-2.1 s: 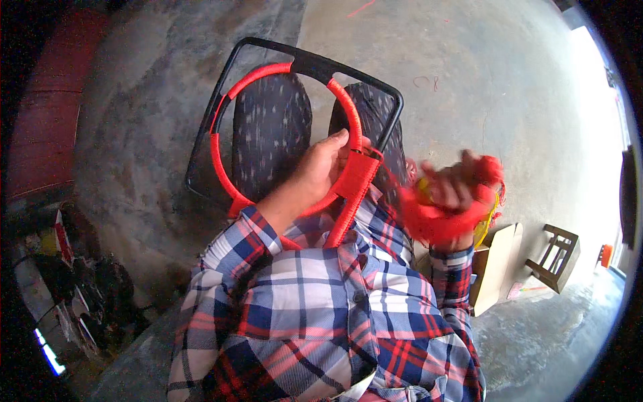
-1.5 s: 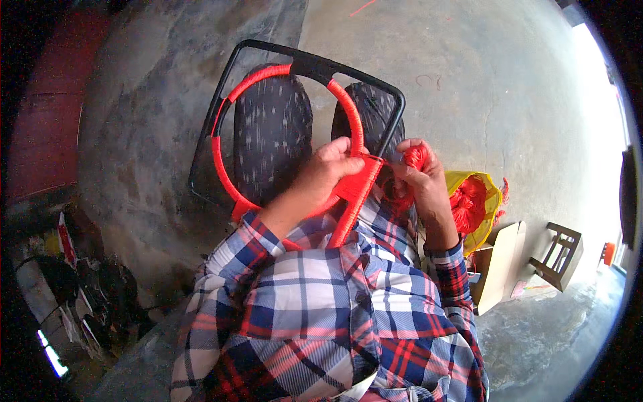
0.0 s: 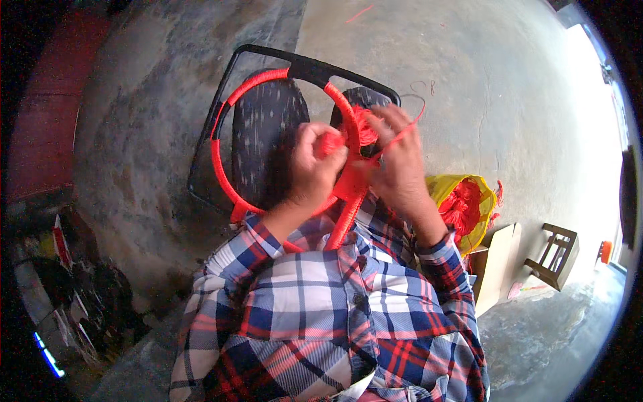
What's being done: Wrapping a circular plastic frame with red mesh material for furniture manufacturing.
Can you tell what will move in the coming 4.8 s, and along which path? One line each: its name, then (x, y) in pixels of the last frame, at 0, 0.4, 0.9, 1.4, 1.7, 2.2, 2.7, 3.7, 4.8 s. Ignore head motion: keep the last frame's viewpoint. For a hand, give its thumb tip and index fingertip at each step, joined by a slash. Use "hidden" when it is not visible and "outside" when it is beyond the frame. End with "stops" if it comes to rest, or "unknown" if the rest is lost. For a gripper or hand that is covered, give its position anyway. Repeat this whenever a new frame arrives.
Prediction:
bundle of red cord: (348, 135) (411, 162) (473, 188) (426, 183) (426, 189) (425, 198) (340, 145) (478, 206) (421, 175)
left hand: (344, 151)/(339, 136) (332, 137)/(333, 128) (341, 137)/(363, 134) (344, 156)/(362, 148) (346, 154)/(363, 149) (348, 158)/(361, 154) (343, 147)/(346, 125) (345, 152)/(360, 142) (360, 159)/(370, 151)
right hand: (369, 157)/(370, 117) (420, 163)/(418, 158) (476, 170)/(473, 167) (415, 169)/(416, 174) (419, 174)/(416, 171) (414, 188)/(414, 191) (368, 152)/(360, 135) (502, 201)/(489, 180) (408, 173)/(409, 164)

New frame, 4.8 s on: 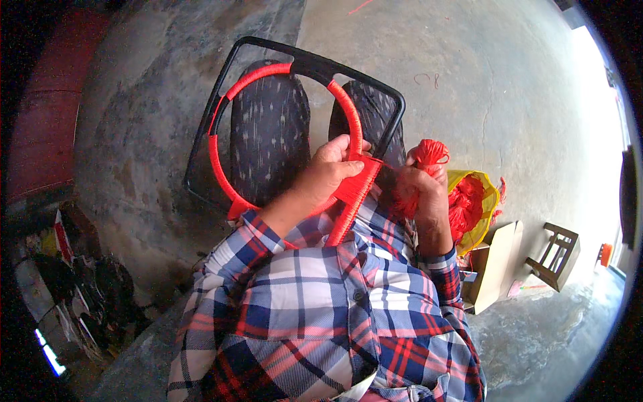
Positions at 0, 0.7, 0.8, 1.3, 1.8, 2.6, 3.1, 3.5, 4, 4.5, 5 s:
black frame with red-wrapped ring: (287, 140) (281, 142) (283, 142) (289, 141) (286, 142) (167, 234) (245, 151) (278, 144) stops
bundle of red cord: (422, 173) (501, 200) (463, 187) (382, 134) (401, 148) (443, 247) (463, 210) (427, 190) (404, 175) (402, 175) (408, 186)
left hand: (360, 156)/(370, 147) (353, 138)/(371, 150) (360, 141)/(372, 153) (370, 153)/(374, 154) (361, 144)/(365, 146) (225, 275)/(319, 253) (281, 190)/(335, 145) (330, 150)/(360, 148) (335, 133)/(362, 146) (345, 138)/(365, 151) (365, 174)/(373, 166)
right hand: (409, 171)/(410, 162) (522, 192)/(515, 184) (469, 188)/(462, 177) (387, 142)/(408, 91) (418, 160)/(422, 148) (444, 275)/(426, 259) (472, 194)/(457, 192) (423, 174)/(423, 179) (387, 157)/(390, 161) (389, 153)/(389, 156) (383, 183)/(385, 175)

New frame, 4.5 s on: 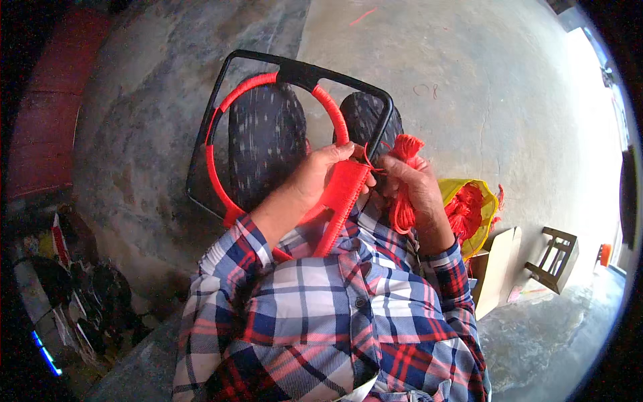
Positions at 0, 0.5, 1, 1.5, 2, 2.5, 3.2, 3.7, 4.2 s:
black frame with red-wrapped ring: (282, 151) (279, 150) (280, 150) (283, 150) (278, 150) (283, 145) (281, 149) (269, 156) (284, 151)
bundle of red cord: (404, 181) (411, 190) (430, 188) (449, 227) (441, 188) (371, 125) (422, 167) (520, 296) (391, 194)
left hand: (349, 145)/(368, 157) (368, 179)/(376, 171) (331, 144)/(333, 129) (351, 159)/(360, 148) (344, 137)/(357, 147) (346, 137)/(350, 111) (363, 157)/(366, 161) (352, 145)/(356, 152) (357, 166)/(354, 164)
right hand: (392, 159)/(391, 162) (386, 187)/(389, 179) (419, 173)/(414, 164) (435, 223)/(437, 225) (448, 179)/(445, 167) (376, 131)/(373, 101) (445, 172)/(444, 156) (565, 282)/(553, 274) (380, 192)/(376, 153)

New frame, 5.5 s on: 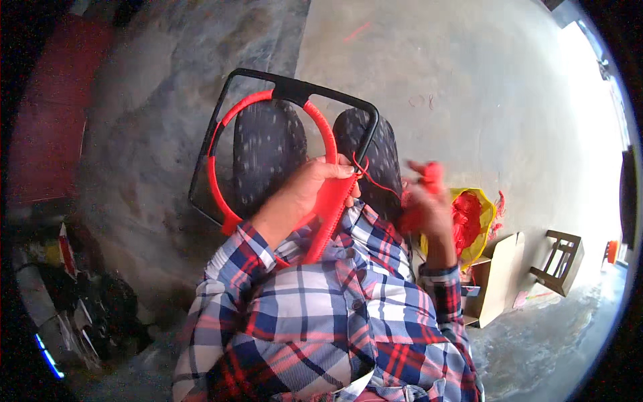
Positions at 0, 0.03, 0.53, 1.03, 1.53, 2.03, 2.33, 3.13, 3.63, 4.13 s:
bundle of red cord: (422, 193) (405, 193) (413, 199) (354, 142) (373, 137) (500, 200) (406, 189) (370, 165) (380, 166) (416, 216)
left hand: (349, 167)/(347, 172) (349, 166)/(348, 172) (347, 166)/(351, 165) (335, 159)/(323, 117) (349, 153)/(355, 147) (357, 166)/(357, 175) (359, 163)/(361, 170) (349, 177)/(350, 177) (350, 164)/(352, 165) (345, 160)/(350, 164)
right hand: (431, 189)/(428, 185) (406, 192)/(405, 188) (404, 191)/(405, 189) (363, 151)/(359, 136) (390, 162)/(395, 154) (493, 185)/(492, 175) (389, 201)/(389, 189) (370, 163)/(386, 124) (392, 182)/(393, 168) (434, 223)/(425, 201)

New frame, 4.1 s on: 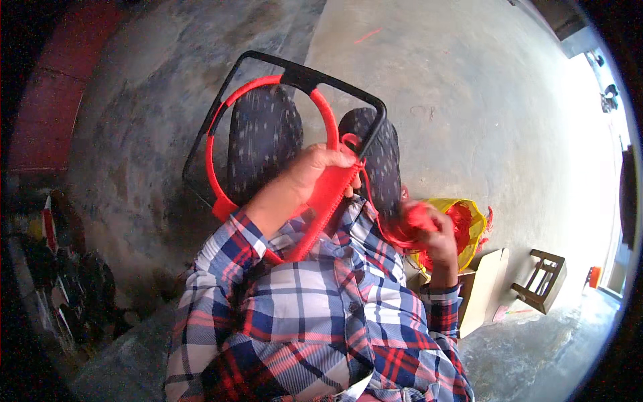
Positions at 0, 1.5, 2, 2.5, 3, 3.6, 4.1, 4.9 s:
bundle of red cord: (414, 223) (367, 133) (391, 152) (452, 228) (406, 197) (510, 231) (385, 158) (458, 243)
left hand: (353, 159)/(357, 164) (350, 153)/(365, 141) (369, 174)/(366, 176) (363, 164)/(360, 168) (364, 162)/(363, 169) (355, 162)/(355, 163) (364, 172)/(364, 174) (349, 152)/(355, 156)
right hand: (431, 232)/(424, 209) (375, 176)/(384, 163) (391, 172)/(408, 155) (472, 246)/(476, 215) (384, 198)/(388, 190) (534, 220)/(530, 214) (385, 153)/(396, 118) (472, 229)/(463, 233)

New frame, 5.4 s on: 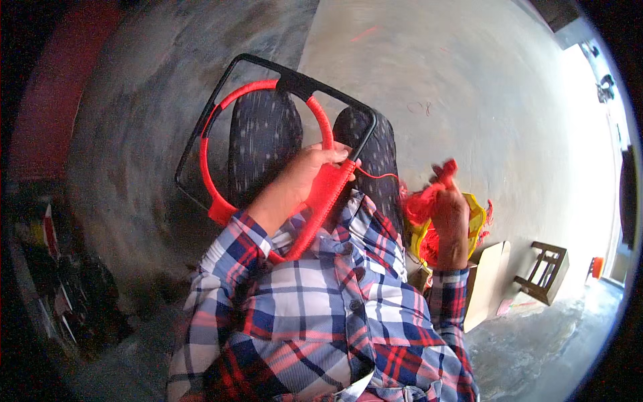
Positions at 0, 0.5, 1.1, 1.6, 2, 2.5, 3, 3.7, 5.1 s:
bundle of red cord: (430, 193) (373, 139) (427, 188) (382, 194) (451, 200) (378, 219) (372, 136) (470, 213) (349, 117)
left hand: (336, 153)/(342, 149) (338, 151)/(339, 124) (348, 165)/(351, 164) (355, 166)/(352, 169) (344, 161)/(344, 163) (345, 163)/(344, 167) (356, 171)/(359, 173) (340, 156)/(339, 162) (329, 141)/(351, 146)
right hand: (440, 184)/(432, 169) (389, 113)/(390, 106) (451, 198)/(439, 180) (384, 187)/(384, 174) (449, 192)/(448, 174) (390, 209)/(388, 182) (381, 143)/(384, 120) (477, 197)/(474, 190) (373, 160)/(387, 139)

